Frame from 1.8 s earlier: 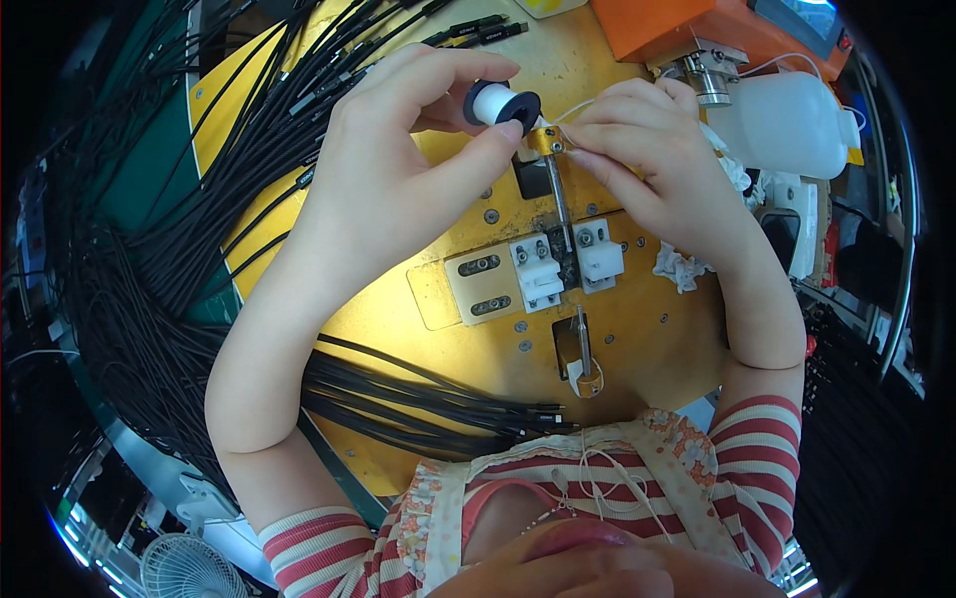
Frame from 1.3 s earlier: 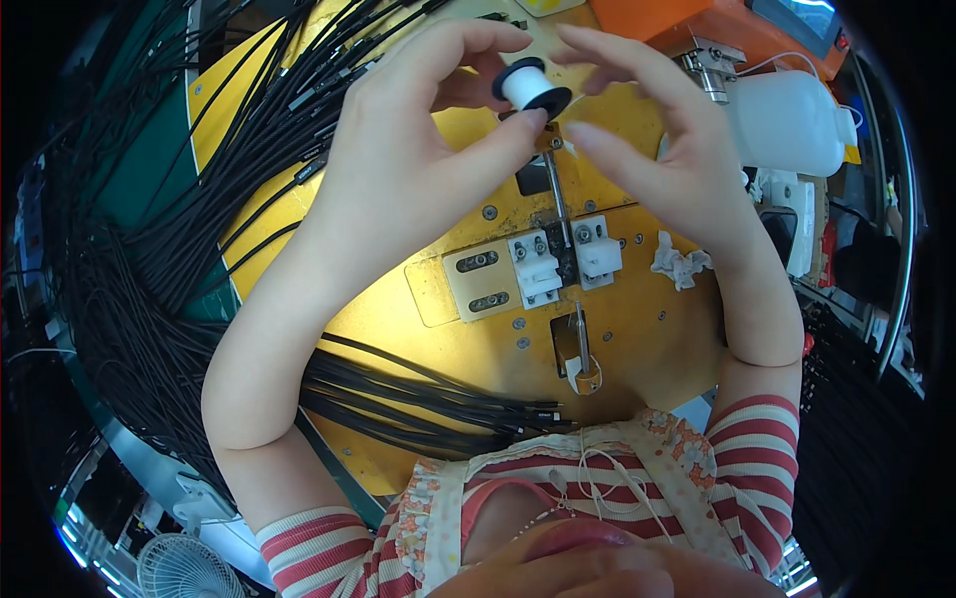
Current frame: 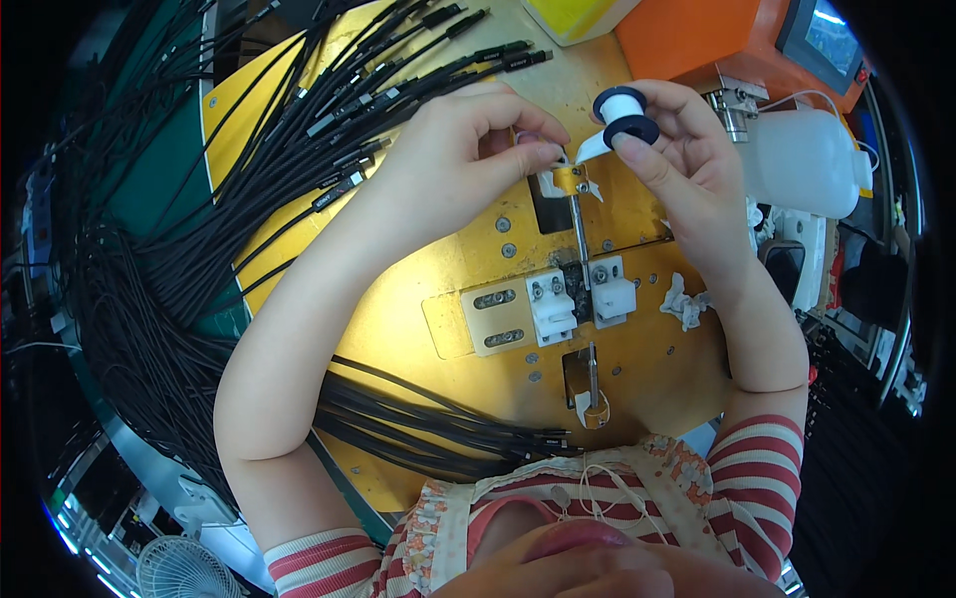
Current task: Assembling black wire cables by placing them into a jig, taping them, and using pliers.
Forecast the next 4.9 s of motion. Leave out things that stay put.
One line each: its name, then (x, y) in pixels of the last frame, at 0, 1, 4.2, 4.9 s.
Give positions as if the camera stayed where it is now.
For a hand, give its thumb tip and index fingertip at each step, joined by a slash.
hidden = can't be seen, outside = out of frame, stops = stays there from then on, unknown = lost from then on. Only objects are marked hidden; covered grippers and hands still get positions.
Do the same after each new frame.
blue spool of white tape: (624, 118) (627, 107) (612, 107) (574, 85)
left hand: (548, 160)/(551, 145) (550, 145)/(546, 135) (572, 157)/(581, 84) (562, 104)/(560, 48)
right hand: (624, 147)/(619, 88) (630, 139)/(626, 76) (620, 140)/(605, 71) (614, 202)/(608, 166)

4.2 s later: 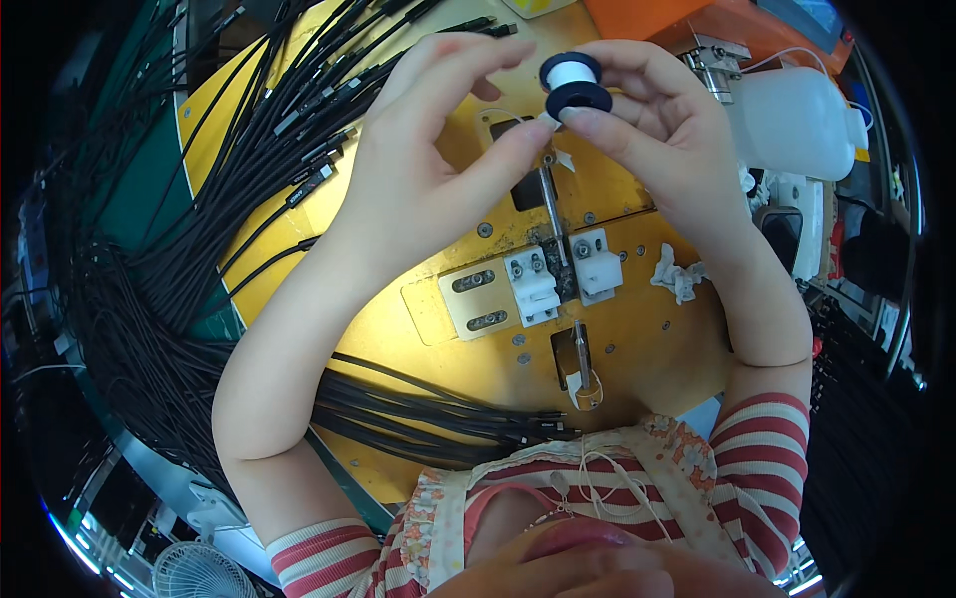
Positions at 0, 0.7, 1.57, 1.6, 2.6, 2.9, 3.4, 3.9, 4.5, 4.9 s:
blue spool of white tape: (574, 85) (531, 67) (530, 69) (532, 70) (481, 95) (468, 129) (488, 178) (496, 182) (506, 183) (513, 175)
left hand: (536, 138)/(538, 65) (518, 87)/(514, 33) (515, 89)/(516, 42) (515, 90)/(516, 43) (499, 104)/(486, 59) (468, 144)/(466, 105) (494, 192)/(484, 167) (501, 213)/(485, 163) (502, 216)/(485, 172) (513, 215)/(488, 169)
right hand: (583, 117)/(564, 50) (587, 180)/(578, 145) (570, 184)/(561, 164) (571, 180)/(562, 161) (581, 154)/(539, 127) (582, 155)/(536, 134) (580, 154)/(537, 136) (586, 153)/(537, 131) (577, 153)/(515, 142) (575, 142)/(519, 144)

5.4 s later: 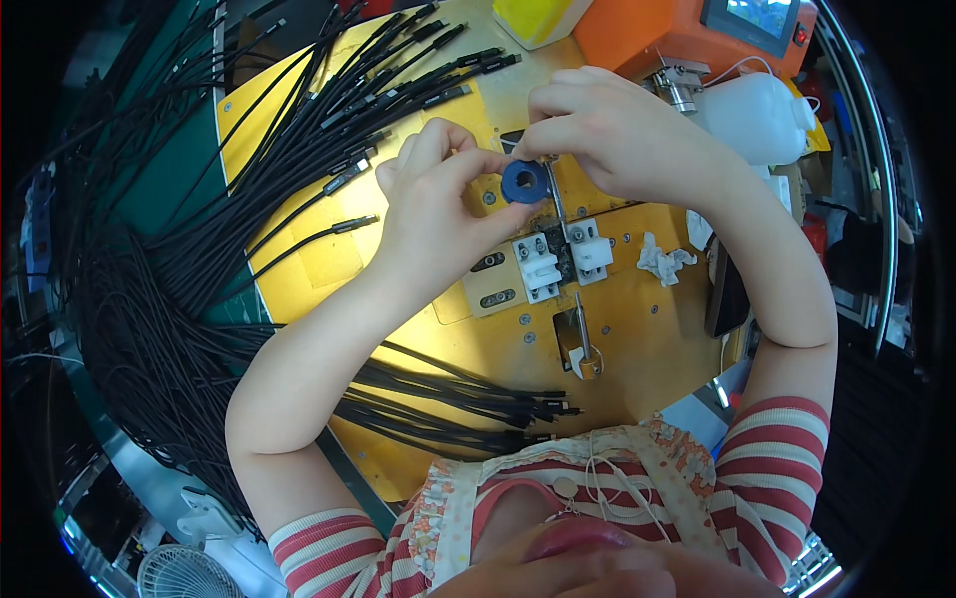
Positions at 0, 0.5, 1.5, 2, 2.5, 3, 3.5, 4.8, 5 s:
blue spool of white tape: (524, 182) (521, 181) (512, 181) (499, 169) (498, 190) (512, 192) (516, 171) (505, 172) (503, 171)
left hand: (525, 215)/(499, 175) (530, 216)/(500, 168) (510, 204)/(499, 162) (508, 190)/(503, 148) (501, 206)/(507, 161) (519, 212)/(514, 164) (517, 189)/(514, 150) (509, 197)/(507, 148) (511, 197)/(508, 150)
right hand: (567, 148)/(531, 150) (566, 147)/(526, 148) (564, 146)/(528, 151) (564, 149)/(525, 150) (564, 149)/(535, 152) (572, 140)/(522, 140) (579, 130)/(526, 136) (720, 147)/(738, 150) (717, 149)/(733, 151)

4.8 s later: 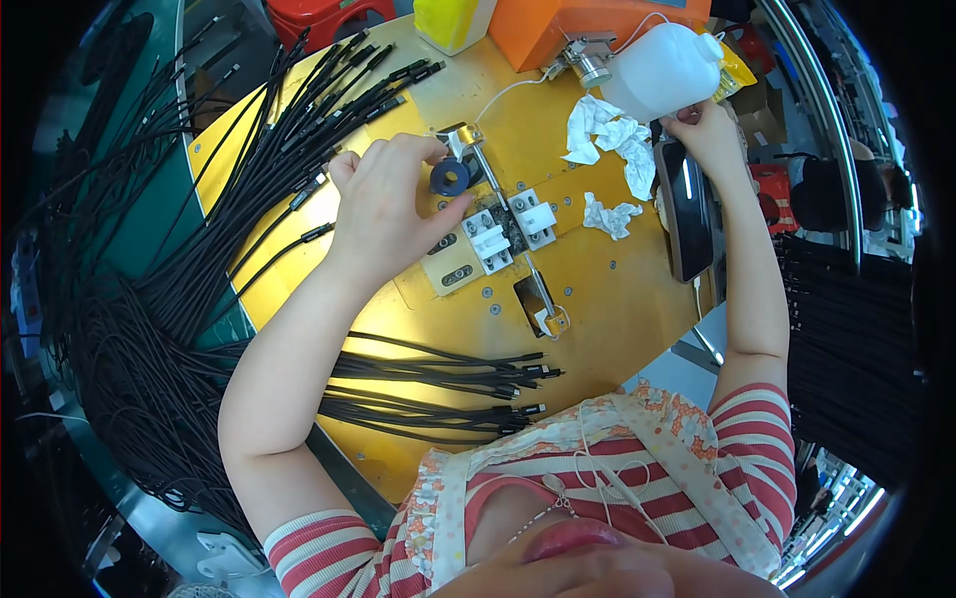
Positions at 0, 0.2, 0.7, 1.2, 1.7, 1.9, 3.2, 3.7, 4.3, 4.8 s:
blue spool of white tape: (450, 178) (447, 177) (449, 178) (470, 180) stops
slim black hand tool: hidden hidden hidden hidden hidden hidden (664, 138) (683, 131) (738, 97) (537, 208)
left hand: (458, 201)/(445, 155) (460, 200)/(446, 156) (462, 206)/(445, 158) (454, 198)/(453, 168) (415, 152)/(422, 150) (415, 152)/(420, 148) (443, 188)/(450, 171) (441, 184)/(449, 170) (441, 184)/(445, 172) (488, 206)/(494, 143)
right hand: (666, 119)/(685, 117) (664, 121)/(681, 120) (676, 126)/(690, 130) (691, 129)/(705, 122) (471, 146)/(480, 109) (472, 147)/(473, 112) (675, 127)/(695, 129) (684, 130)/(702, 130) (727, 127)/(743, 124) (619, 215)/(603, 194)

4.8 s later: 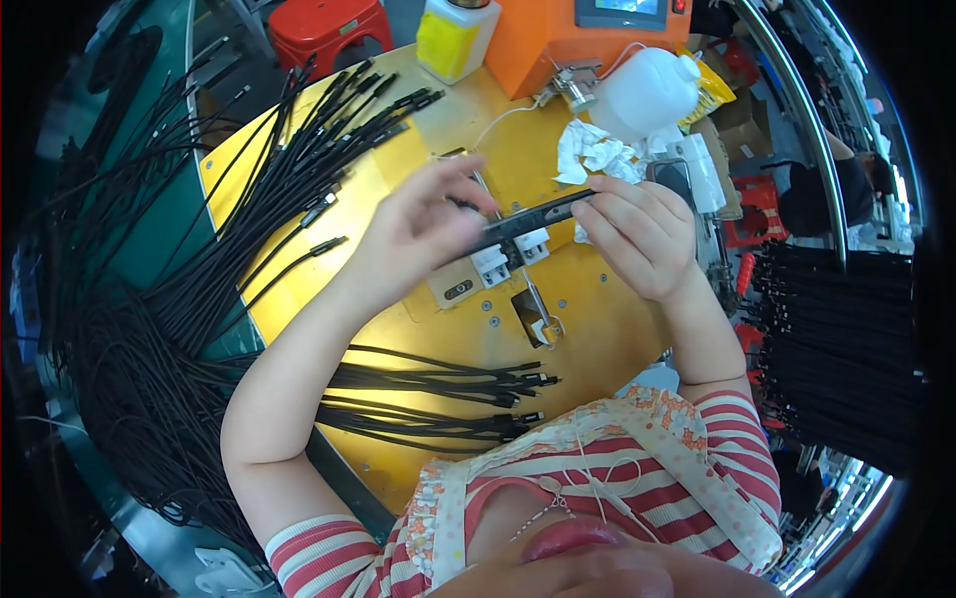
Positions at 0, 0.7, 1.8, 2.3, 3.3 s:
slim black hand tool: (523, 223) (579, 132) (539, 189) (527, 190) (530, 192)
left hand: (479, 221)/(483, 165) (439, 192)/(440, 191) (467, 213)/(444, 188) (473, 216)/(438, 202) (471, 218)/(442, 206)
right hand: (598, 225)/(582, 207) (587, 136)/(549, 150) (544, 205)/(565, 200) (541, 208)/(569, 206) (543, 213)/(570, 206)

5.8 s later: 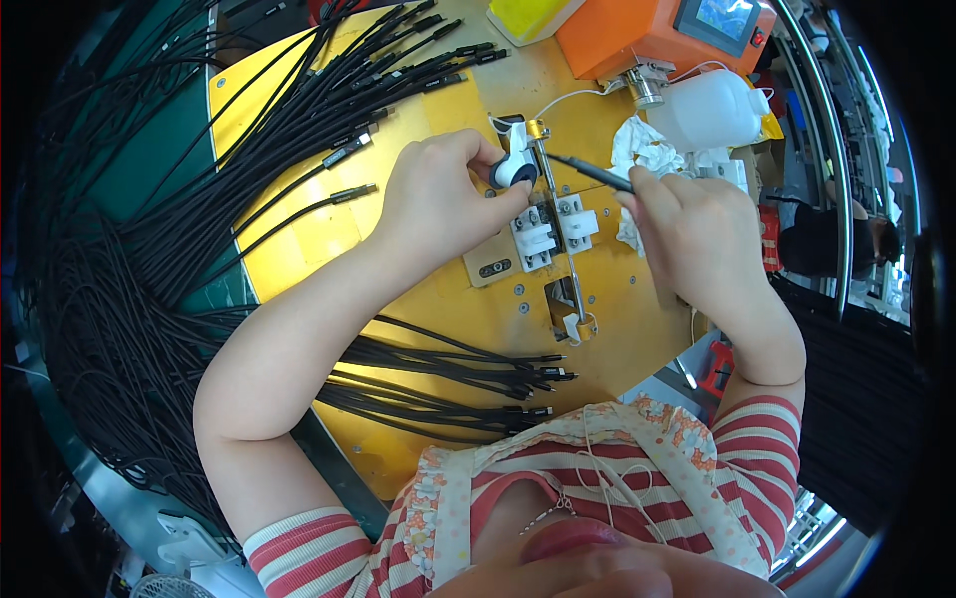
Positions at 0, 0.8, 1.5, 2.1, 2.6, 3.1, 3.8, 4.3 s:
blue spool of white tape: (514, 173) (515, 174) (515, 175) (521, 202) (481, 173) (429, 127) (642, 207) (568, 99)
slim black hand tool: (603, 176) (582, 174) (578, 175) (578, 186) (739, 221) (717, 193) (714, 173) hidden
left hand: (523, 195)/(491, 178) (521, 196)/(492, 178) (521, 200)/(491, 183) (526, 223)/(498, 199) (487, 181)/(468, 173) (431, 129)/(424, 118) (507, 265)/(508, 247) (466, 156)/(459, 136)
right hand: (623, 209)/(650, 207) (612, 198)/(631, 200) (626, 204)/(631, 198) (633, 218)/(638, 213) (737, 239)/(739, 248) (708, 214)/(713, 185) (628, 215)/(646, 187) (566, 121)/(588, 102)

